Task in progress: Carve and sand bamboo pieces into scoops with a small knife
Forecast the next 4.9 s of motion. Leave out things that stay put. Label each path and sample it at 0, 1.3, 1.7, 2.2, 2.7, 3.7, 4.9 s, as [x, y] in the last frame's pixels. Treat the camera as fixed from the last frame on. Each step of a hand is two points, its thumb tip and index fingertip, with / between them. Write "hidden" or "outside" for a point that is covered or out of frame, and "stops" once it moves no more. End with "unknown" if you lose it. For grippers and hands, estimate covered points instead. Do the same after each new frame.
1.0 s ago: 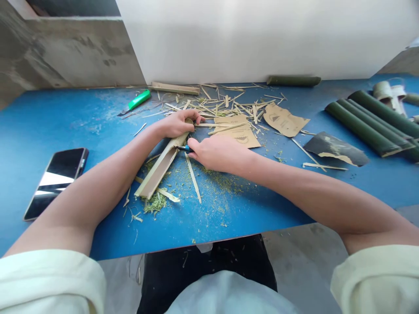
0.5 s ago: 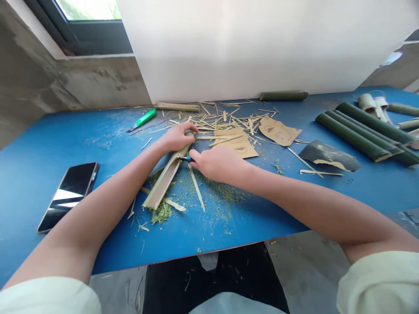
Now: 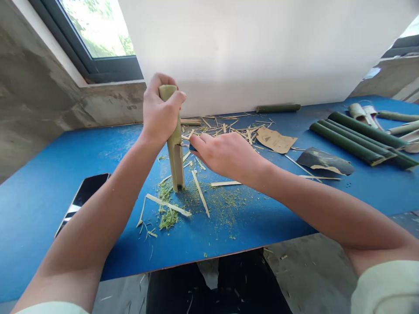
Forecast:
pale carved bamboo scoop: [174, 140] [160, 128] [189, 171] [196, 182] [196, 186] stops
small blue and black knife: [192, 147] [187, 146] [204, 158] [208, 164] [206, 166] stops
left hand: [182, 96]/[174, 93] [149, 74]/[148, 72] [195, 133]/[195, 138] [207, 152]/[210, 151] [206, 157]/[214, 152] [205, 155]/[213, 152] [203, 155]/[206, 152]
right hand: [195, 149]/[194, 144] [184, 149]/[189, 144] [203, 160]/[205, 157] [207, 166]/[212, 164] [208, 169]/[212, 164] [209, 169]/[214, 170] [205, 170]/[211, 176]

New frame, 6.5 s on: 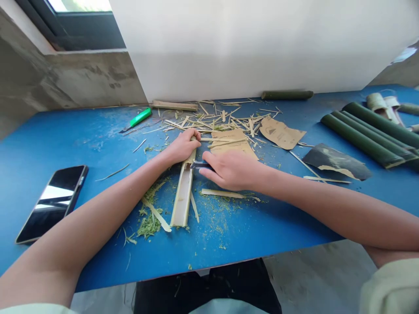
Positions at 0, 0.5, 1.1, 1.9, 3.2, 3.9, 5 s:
pale carved bamboo scoop: [186, 178] [191, 181] [190, 180] [187, 178] [187, 178] [187, 178] [192, 169]
small blue and black knife: [203, 165] [203, 165] [205, 171] [234, 142] [235, 135] [211, 166] [201, 158]
squarish brown sandpaper sheet: [233, 144] [233, 144] [233, 144] [231, 149] [225, 189] stops
left hand: [197, 144]/[198, 141] [200, 144]/[206, 141] [200, 144]/[207, 142] [197, 140]/[201, 141] stops
right hand: [198, 173]/[207, 167] [203, 170]/[209, 163] [204, 173]/[207, 168] [227, 154]/[226, 142] [232, 141]/[228, 131] [206, 167]/[211, 162] [201, 165]/[204, 156]

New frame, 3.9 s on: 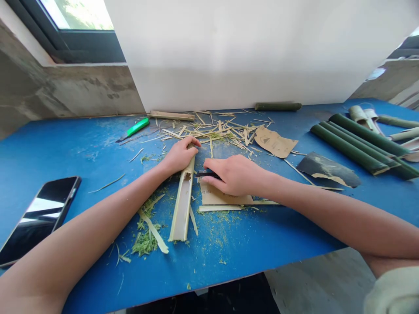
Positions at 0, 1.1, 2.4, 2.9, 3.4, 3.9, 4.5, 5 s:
pale carved bamboo scoop: [185, 188] [190, 178] [190, 178] [190, 176] [187, 178] [187, 176] [189, 176] [191, 176]
small blue and black knife: [209, 174] [199, 167] [204, 204] [198, 244] [207, 170] [207, 211] [222, 207] [212, 168]
left hand: [195, 150]/[200, 147] [194, 148]/[200, 148] [193, 148]/[199, 148] [189, 146]/[194, 145] [189, 146]/[193, 145] [189, 145]/[193, 144] [187, 145]/[191, 144] [191, 147]/[188, 141]
right hand: [204, 176]/[209, 171] [199, 174]/[202, 164] [202, 211]/[207, 204] [200, 258]/[201, 244] [201, 177]/[198, 168] [205, 218]/[203, 209] [214, 221]/[207, 210] [211, 173]/[205, 163]

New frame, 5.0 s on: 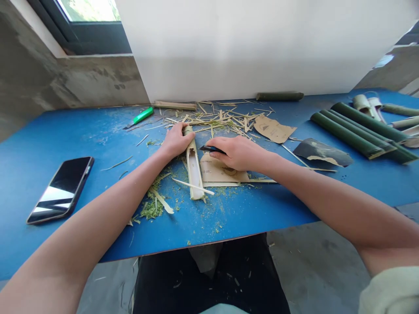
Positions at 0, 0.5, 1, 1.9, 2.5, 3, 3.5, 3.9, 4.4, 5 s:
pale carved bamboo scoop: [192, 161] [191, 157] [160, 125] hidden [186, 173] [186, 176] [190, 177] [189, 176] [190, 176] [186, 175]
small blue and black knife: [212, 150] [217, 139] [215, 155] [216, 154] [203, 153] [198, 157] [198, 160] [197, 158] [197, 160] [196, 164]
left hand: [193, 133]/[190, 128] [189, 111]/[187, 111] [143, 70]/[147, 67] unknown
right hand: [211, 154]/[206, 147] [214, 144]/[209, 137] [211, 158]/[207, 154] [211, 157]/[208, 151] [202, 157]/[201, 153] [202, 159]/[203, 157] [204, 160]/[205, 160] [202, 160]/[205, 158] [203, 163]/[206, 161] [198, 164]/[202, 164]

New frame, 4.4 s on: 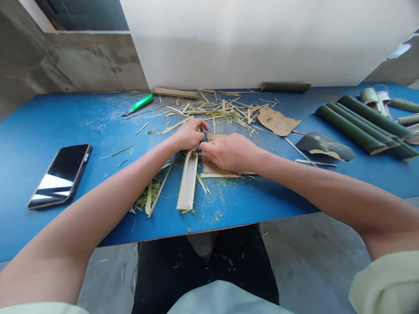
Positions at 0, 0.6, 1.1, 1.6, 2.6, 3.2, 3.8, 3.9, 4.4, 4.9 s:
pale carved bamboo scoop: [191, 167] [187, 166] [188, 157] [186, 157] [189, 156] [187, 155] [192, 159] [194, 160] [193, 159] [190, 159]
small blue and black knife: [198, 151] [197, 154] [198, 146] [196, 160] [201, 182] [217, 147] [201, 145] [205, 147] [209, 154] [206, 252]
left hand: [199, 139]/[206, 132] [196, 134]/[203, 127] [191, 133]/[198, 122] [190, 131]/[195, 123] [189, 130]/[194, 123] [186, 125]/[190, 122] [195, 129]/[200, 122] [196, 130]/[202, 123] [195, 131]/[204, 121] [193, 129]/[201, 121]
right hand: [205, 153]/[207, 152] [199, 154]/[203, 155] [195, 150]/[201, 148] [195, 162]/[200, 160] [197, 200]/[205, 197] [213, 156]/[215, 145] [202, 147]/[200, 141] [203, 149]/[202, 144] [205, 158]/[205, 156] [215, 260]/[220, 246]

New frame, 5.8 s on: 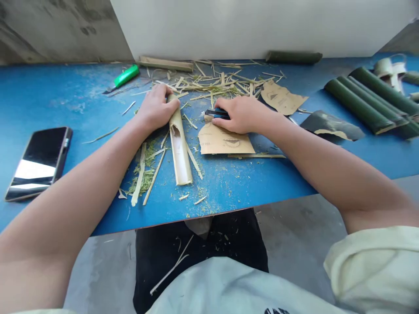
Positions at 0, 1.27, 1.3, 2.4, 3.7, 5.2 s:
pale carved bamboo scoop: [177, 138] [157, 84] [158, 86] [188, 121] [184, 133] [186, 141]
small blue and black knife: [217, 114] [221, 113] [221, 113] [198, 117] [197, 136] [209, 53]
left hand: [181, 98]/[177, 96] [119, 99]/[119, 88] [120, 100]/[121, 90] [187, 161]/[190, 154] [211, 183]/[196, 185] [199, 187]/[200, 188]
right hand: [212, 122]/[217, 110] [214, 121]/[215, 111] [214, 121]/[215, 111] [199, 121]/[196, 116] [196, 134]/[207, 138] [200, 54]/[213, 57]

